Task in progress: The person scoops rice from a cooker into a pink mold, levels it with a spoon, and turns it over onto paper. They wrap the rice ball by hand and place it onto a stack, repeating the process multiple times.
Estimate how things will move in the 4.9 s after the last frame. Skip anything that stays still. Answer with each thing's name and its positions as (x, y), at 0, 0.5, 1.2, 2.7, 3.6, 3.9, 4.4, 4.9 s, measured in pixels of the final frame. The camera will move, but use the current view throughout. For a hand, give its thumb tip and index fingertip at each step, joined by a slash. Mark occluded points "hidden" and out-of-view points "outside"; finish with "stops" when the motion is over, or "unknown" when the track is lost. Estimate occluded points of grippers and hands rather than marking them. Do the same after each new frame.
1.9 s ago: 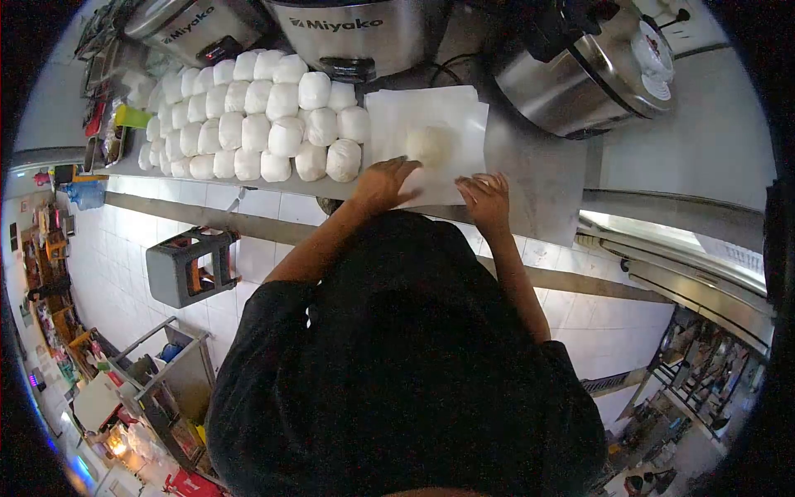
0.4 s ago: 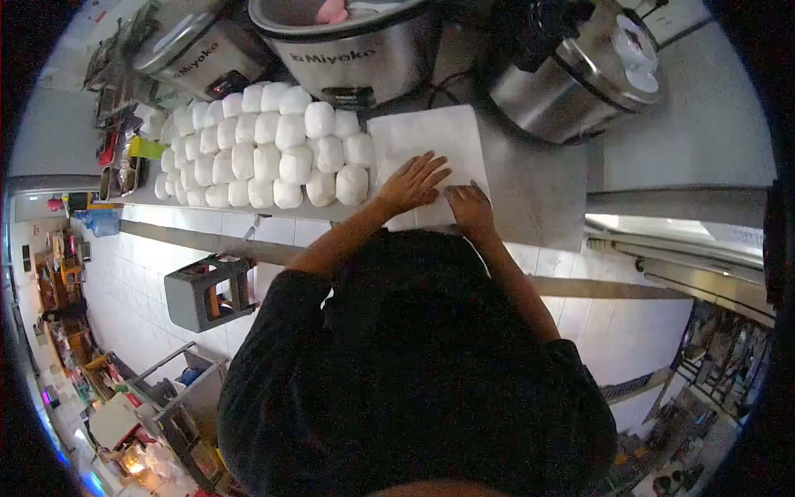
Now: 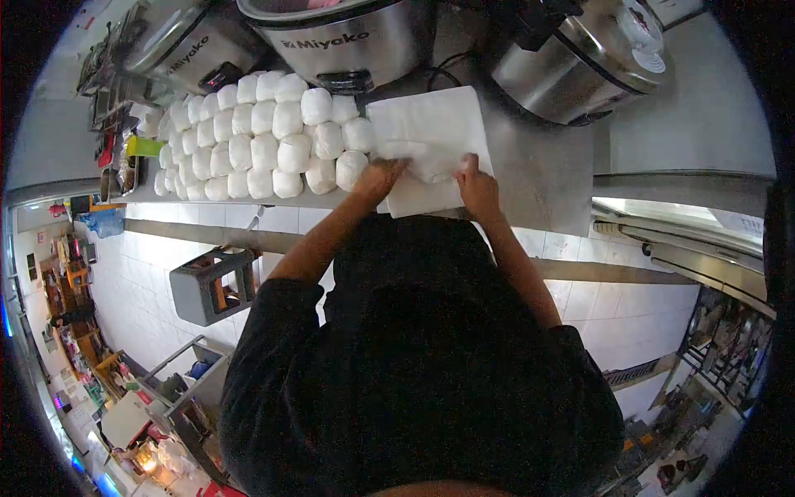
white rice ball: (431, 162) (428, 164) (450, 145) (178, 163) (165, 154) stops
white wrapping paper sheet: (429, 162) (428, 165) (446, 147) (170, 162) hidden hidden hidden hidden
pink rice mold with handle: (323, 2) (323, 2) (323, 2) (323, 2) (323, 2) (323, 2) outside outside
left hand: (400, 175)/(407, 159) (414, 161)/(412, 157) (423, 188)/(429, 147) (176, 157)/(164, 155) (132, 157)/(124, 158) (107, 97)/(107, 96) (199, 5)/(197, 5) outside
right hand: (458, 180)/(462, 167) (445, 177)/(448, 175) (436, 138)/(430, 125) (39, 224)/(37, 196) outside outside (320, 3)/(329, 1) outside

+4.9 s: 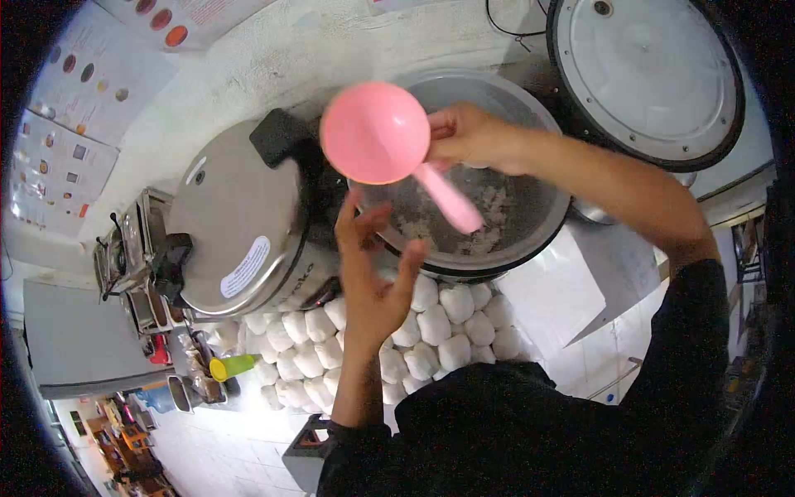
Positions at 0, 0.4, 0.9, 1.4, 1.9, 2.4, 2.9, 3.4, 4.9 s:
pink rice mold with handle: (376, 134) (255, 181) (277, 167) (295, 153) (288, 144) (311, 143) (311, 154) (306, 187) (275, 212)
white rice spoon: (467, 159) (468, 159) (477, 159) (478, 161) (479, 164) (480, 169) (443, 170) (442, 194) (450, 187)
left hand: (406, 239)/(370, 205) (325, 216)/(316, 206) (336, 201)/(332, 197) (347, 200)/(335, 187) (342, 198)/(332, 194) (356, 205)/(346, 203) (348, 208)/(343, 210) (350, 208)/(339, 203) (348, 220)/(339, 213)
right hand: (414, 161)/(408, 154) (429, 155)/(429, 148) (450, 141)/(450, 129) (476, 175)/(477, 162) (472, 213)/(470, 197) (520, 194)/(515, 185) (479, 191)/(476, 182) (469, 204)/(469, 201) (468, 188)/(474, 183)

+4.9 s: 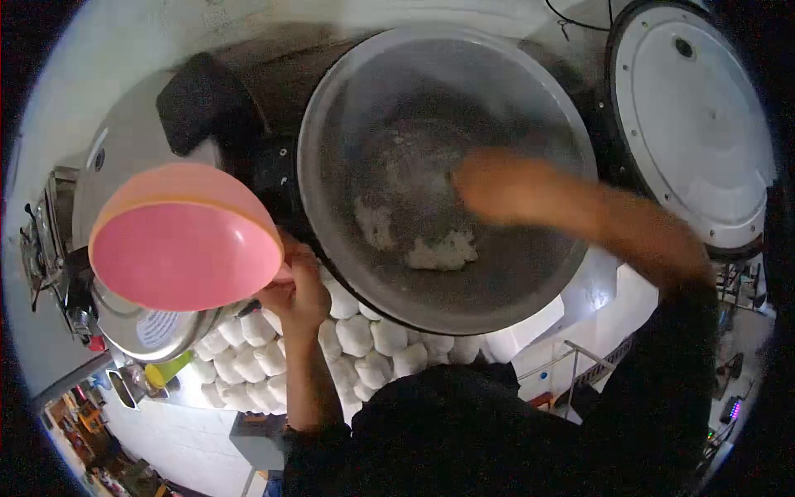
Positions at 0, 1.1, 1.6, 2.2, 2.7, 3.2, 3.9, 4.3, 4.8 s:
pink rice mold with handle: (186, 239) (190, 207) (222, 165) (516, 252) (465, 230) (487, 254) (373, 188) (376, 186) (410, 241)
white rice spoon: (435, 184) (497, 211) (419, 245) (543, 163) (494, 207) (492, 121) (406, 239) (434, 257) (423, 206)
left hand: (297, 249)/(284, 239) (299, 242)/(274, 223) (279, 246)/(290, 225) (442, 339)/(458, 275) (406, 292)/(409, 243) (394, 302)/(373, 213) (326, 290)/(327, 251) (330, 290)/(329, 245) (369, 300)/(370, 253)
right hand: (467, 201)/(473, 191) (537, 197)/(539, 193) (446, 238)/(452, 236) (594, 217)/(583, 194) (551, 194)/(564, 211) (573, 128)/(580, 139) (429, 233)/(440, 225) (476, 248)/(493, 240) (494, 268)/(482, 227)

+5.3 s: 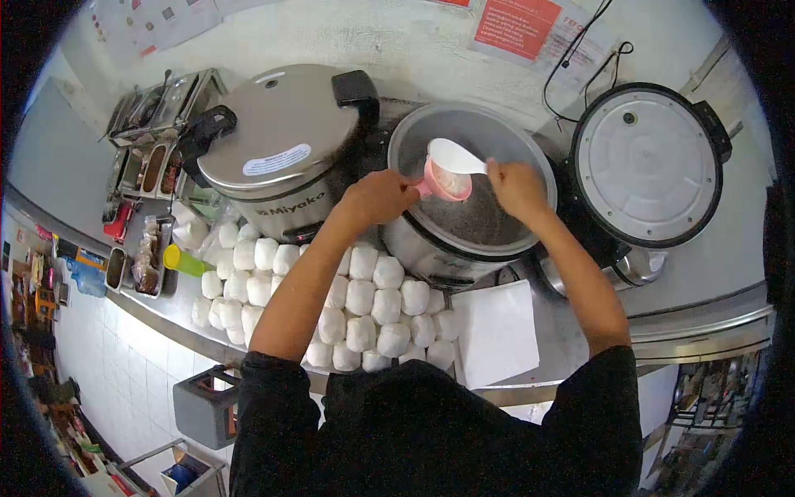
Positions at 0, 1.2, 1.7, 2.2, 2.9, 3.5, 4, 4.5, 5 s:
pink rice mold with handle: (447, 179) (423, 160) (423, 157) (420, 156) (420, 146) (444, 176) (442, 186) (299, 319) (392, 310)
white rice spoon: (455, 157) hidden (472, 179) (444, 227) (456, 185) (507, 156) (451, 174) (601, 258) hidden
left hand: (414, 192)/(414, 187) (389, 183)/(389, 182) (386, 191)/(389, 181) (383, 192)/(385, 186) (386, 184)/(392, 174) (407, 204)/(411, 195) (406, 209)/(413, 196) (298, 352)/(309, 342) (384, 356)/(385, 339)
right hand: (490, 161)/(498, 182) (436, 194)/(444, 193) (481, 178)/(500, 176) (460, 215)/(467, 218) (487, 187)/(495, 201) (543, 177)/(533, 189) (495, 164)/(501, 180) (582, 283)/(577, 282) (451, 336)/(454, 320)

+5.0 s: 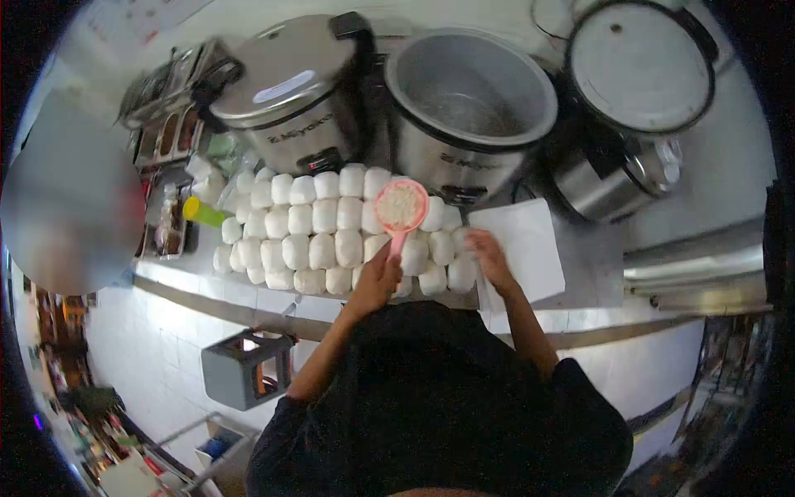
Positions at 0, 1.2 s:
pink rice mold with handle: (401, 206) (569, 246)
left hand: (397, 258)/(399, 245) (418, 61)/(391, 56)
right hand: (469, 247)/(470, 231) (598, 151)/(595, 145)

